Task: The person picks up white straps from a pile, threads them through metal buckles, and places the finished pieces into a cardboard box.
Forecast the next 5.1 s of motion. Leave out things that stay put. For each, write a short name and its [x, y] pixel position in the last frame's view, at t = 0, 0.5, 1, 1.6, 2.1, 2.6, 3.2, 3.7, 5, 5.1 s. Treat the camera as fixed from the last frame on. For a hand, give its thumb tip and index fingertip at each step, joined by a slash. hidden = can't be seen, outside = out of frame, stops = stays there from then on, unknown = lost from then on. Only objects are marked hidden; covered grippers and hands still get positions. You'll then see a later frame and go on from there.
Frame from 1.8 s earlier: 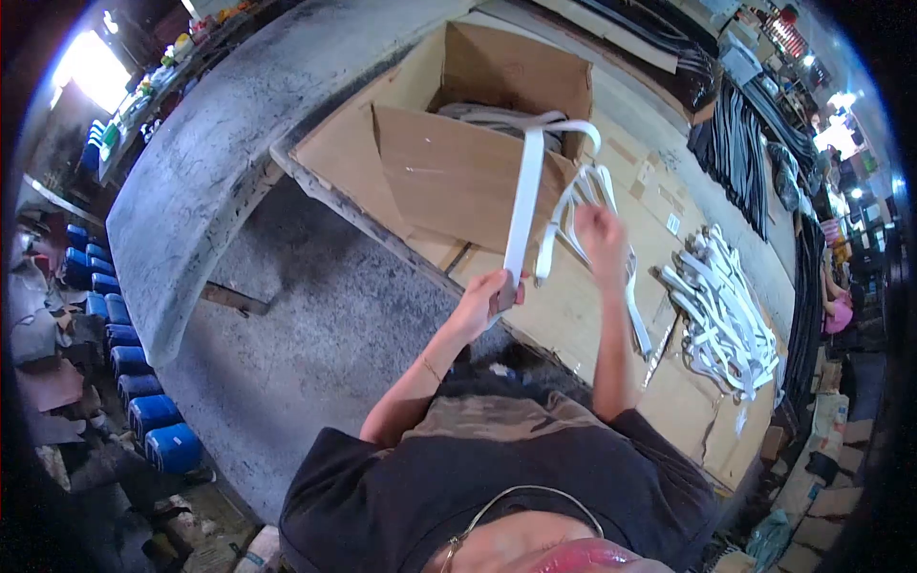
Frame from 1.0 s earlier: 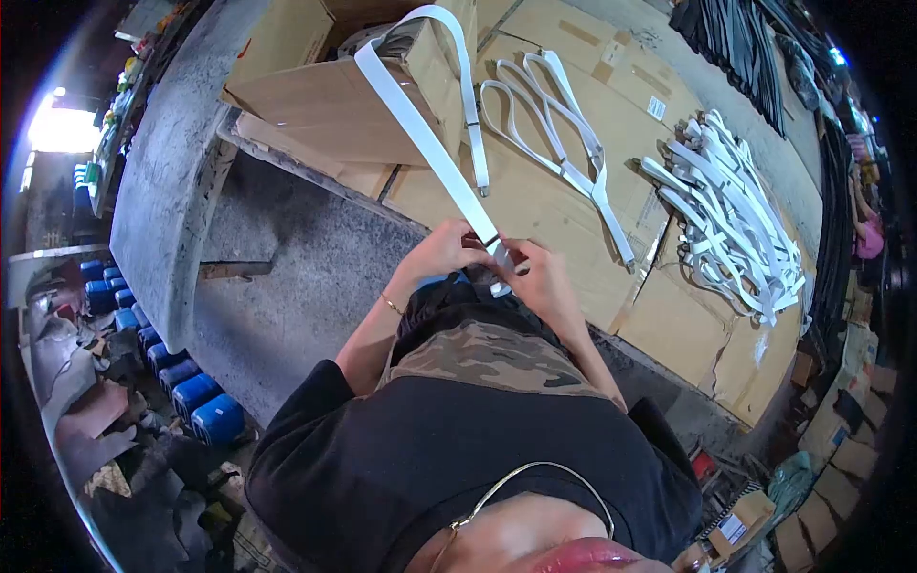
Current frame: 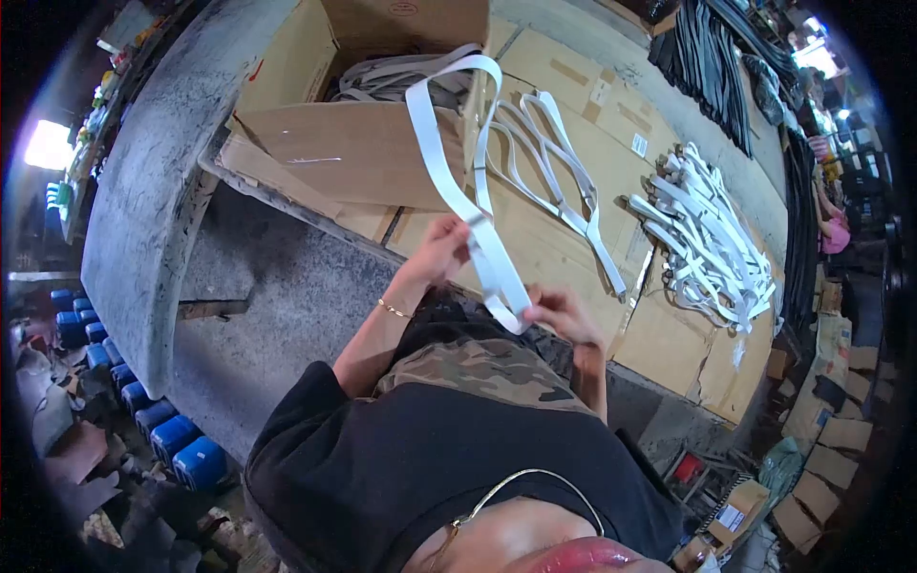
white Y-shaped suspender strap: [430, 143] [434, 112] [432, 116] [423, 112] [427, 99] [429, 103] [424, 101] [429, 106] [481, 141] [477, 154]
left hand: [474, 230]/[490, 225] [422, 196]/[451, 205] [400, 132]/[438, 156] [402, 157]/[443, 175] [400, 128]/[431, 149] [406, 143]/[419, 142] [409, 148]/[418, 144] [398, 149]/[392, 134] [541, 260]/[545, 242] [544, 262]/[550, 242]
right hand: [523, 310]/[527, 314] [445, 251]/[440, 260] [407, 265]/[412, 264] [421, 213]/[426, 227] [452, 168]/[450, 172] [429, 143]/[433, 140] [419, 145]/[427, 138] [475, 176]/[477, 172] [558, 258]/[552, 249] [575, 259]/[572, 248]

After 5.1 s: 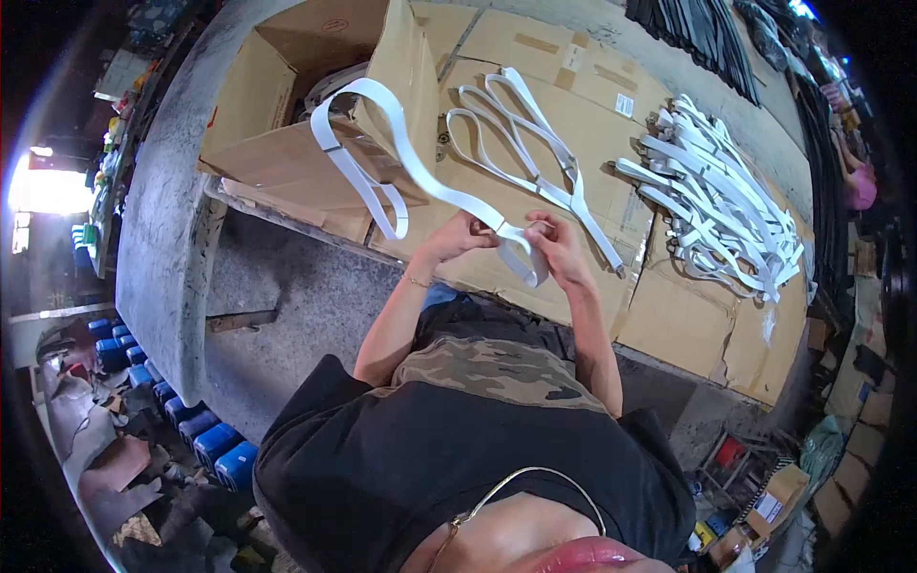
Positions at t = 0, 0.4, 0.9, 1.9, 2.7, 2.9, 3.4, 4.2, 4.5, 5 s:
white Y-shaped suspender strap: [404, 146] [394, 144] [381, 130] [352, 88] [339, 104] [330, 106] [345, 103] stops
left hand: [496, 242]/[503, 220] [502, 228]/[514, 207] [421, 154]/[444, 139] [409, 123]/[413, 109] [303, 152]/[309, 153] [306, 155]/[311, 155] [395, 155]/[400, 140] [395, 132]/[405, 131] [393, 141]/[395, 132] [405, 146]/[409, 140]
right hand: [526, 234]/[524, 223] [532, 232]/[526, 229] [557, 270]/[543, 256] [417, 116]/[421, 109] [413, 154]/[421, 154] [413, 155]/[421, 156] [412, 152]/[415, 153] [403, 129]/[408, 119] [407, 134]/[411, 128] [412, 127]/[417, 125]

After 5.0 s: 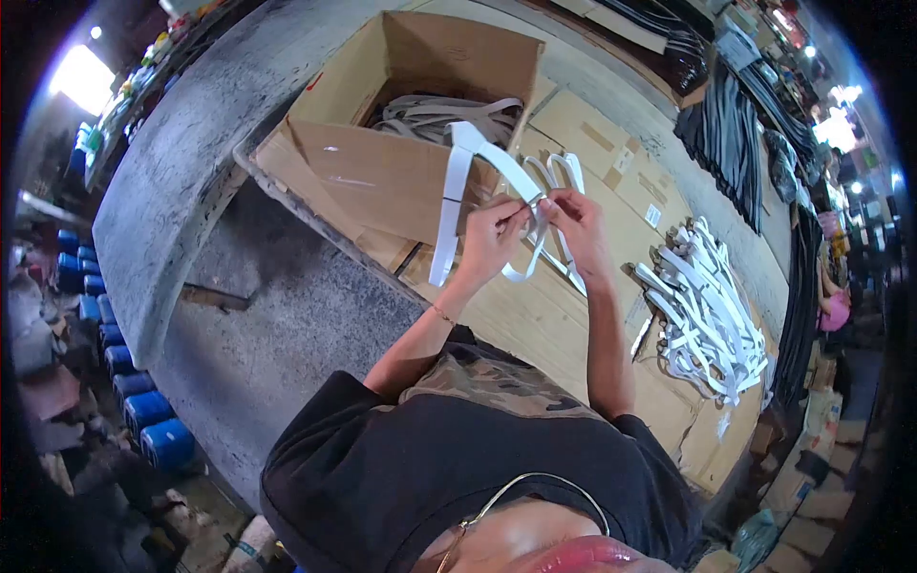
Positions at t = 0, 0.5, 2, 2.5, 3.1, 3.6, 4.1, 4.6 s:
white Y-shaped suspender strap: [484, 152] [506, 166] [475, 150] [483, 153] [497, 149] [506, 159] [494, 167] [497, 204]
left hand: [526, 215]/[528, 210] [518, 212]/[518, 205] [440, 221]/[441, 221] [450, 219]/[451, 222] [453, 219]/[452, 219] [460, 202]/[452, 190] [528, 221]/[523, 214] [531, 286]/[529, 274]
right hand: [544, 203]/[544, 202] [541, 210]/[537, 213] [517, 207]/[516, 194] [512, 213]/[532, 201] [518, 220]/[528, 210] [514, 230]/[513, 226] [530, 229]/[536, 224] [510, 309]/[509, 310]

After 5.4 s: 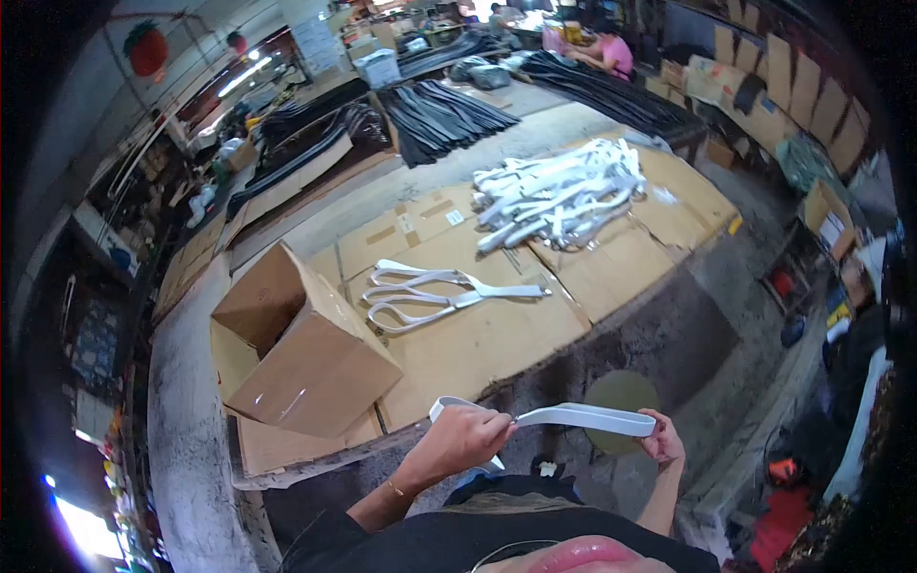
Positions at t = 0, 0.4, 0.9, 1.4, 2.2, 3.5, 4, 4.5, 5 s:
white Y-shaped suspender strap: [552, 415] [576, 447] [528, 488] [459, 524] [533, 489] [567, 517] [473, 502] [455, 496] [535, 448]
left hand: [511, 430]/[502, 428] [554, 471]/[547, 466] [485, 510]/[474, 508] [417, 550]/[415, 548] [490, 517]/[478, 517] outside [413, 538]/[411, 538] [482, 503]/[473, 501] [523, 478]/[512, 461]
right hand: [649, 432]/[639, 415] [670, 445]/[666, 439] [650, 432]/[640, 432] [559, 452]/[557, 451] [652, 421]/[644, 421] [761, 341]/[758, 344] [567, 434]/[563, 440] [496, 500]/[475, 509] [532, 454]/[526, 452]

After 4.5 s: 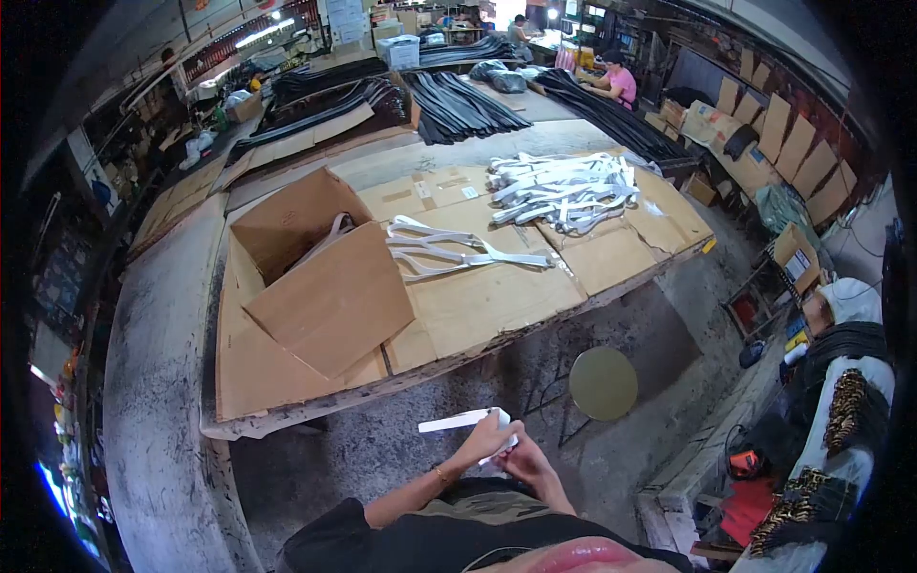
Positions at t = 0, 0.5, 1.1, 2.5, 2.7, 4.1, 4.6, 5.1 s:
white Y-shaped suspender strap: [484, 420] [547, 379] [604, 390] [514, 469] [474, 439] [604, 275] [469, 236] [463, 253]
left hand: [517, 420]/[503, 423] [548, 402]/[536, 389] [610, 402]/[600, 405] [405, 518]/[389, 514] [433, 444]/[425, 449] [526, 294]/[530, 291] [406, 193]/[409, 187] [402, 221]/[404, 220]
right hand: [522, 426]/[501, 436] [555, 382]/[548, 381] [635, 343]/[633, 343] [623, 391]/[622, 389] [509, 408]/[504, 418] [663, 220]/[662, 229] [549, 245]/[548, 243] [529, 254]/[525, 246]

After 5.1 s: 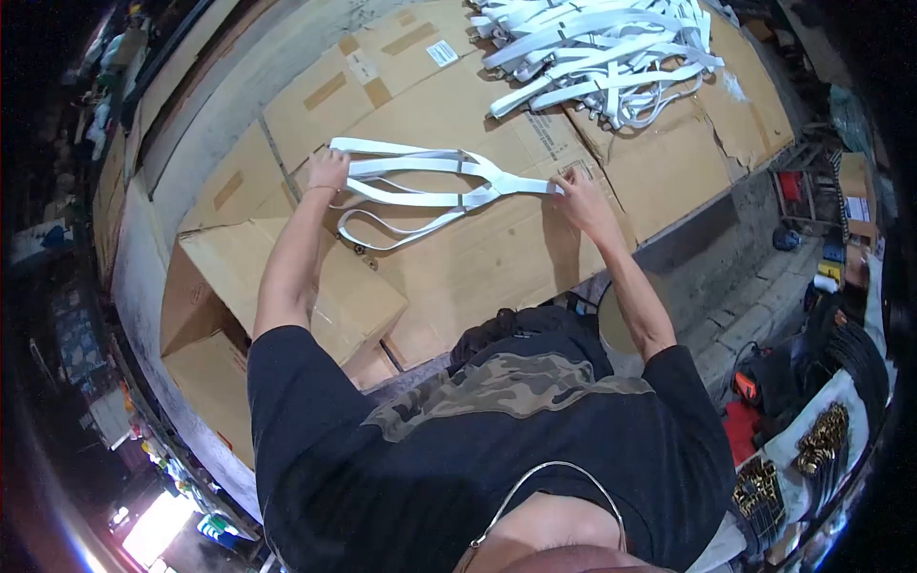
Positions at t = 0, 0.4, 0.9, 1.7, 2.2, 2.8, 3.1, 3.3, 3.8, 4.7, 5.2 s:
white Y-shaped suspender strap: [451, 163] [446, 173] [427, 164] stops
white Y-shaped suspender strap: hidden hidden hidden [723, 52] hidden [468, 569] [285, 474] [306, 444] [303, 395] [319, 400] [298, 420]
left hand: [341, 166]/[343, 158] [476, 192]/[482, 162] [515, 188]/[516, 180] [558, 188]/[550, 177] [697, 222]/[689, 170] [512, 492]/[488, 463] [388, 479]/[393, 462] [358, 454]/[365, 440] [359, 417]/[367, 406] [409, 423]/[405, 407] [391, 451]/[397, 427]
right hand: [560, 197]/[554, 182] [569, 199]/[561, 179] [635, 144]/[634, 136] [735, 30]/[735, 31] unknown

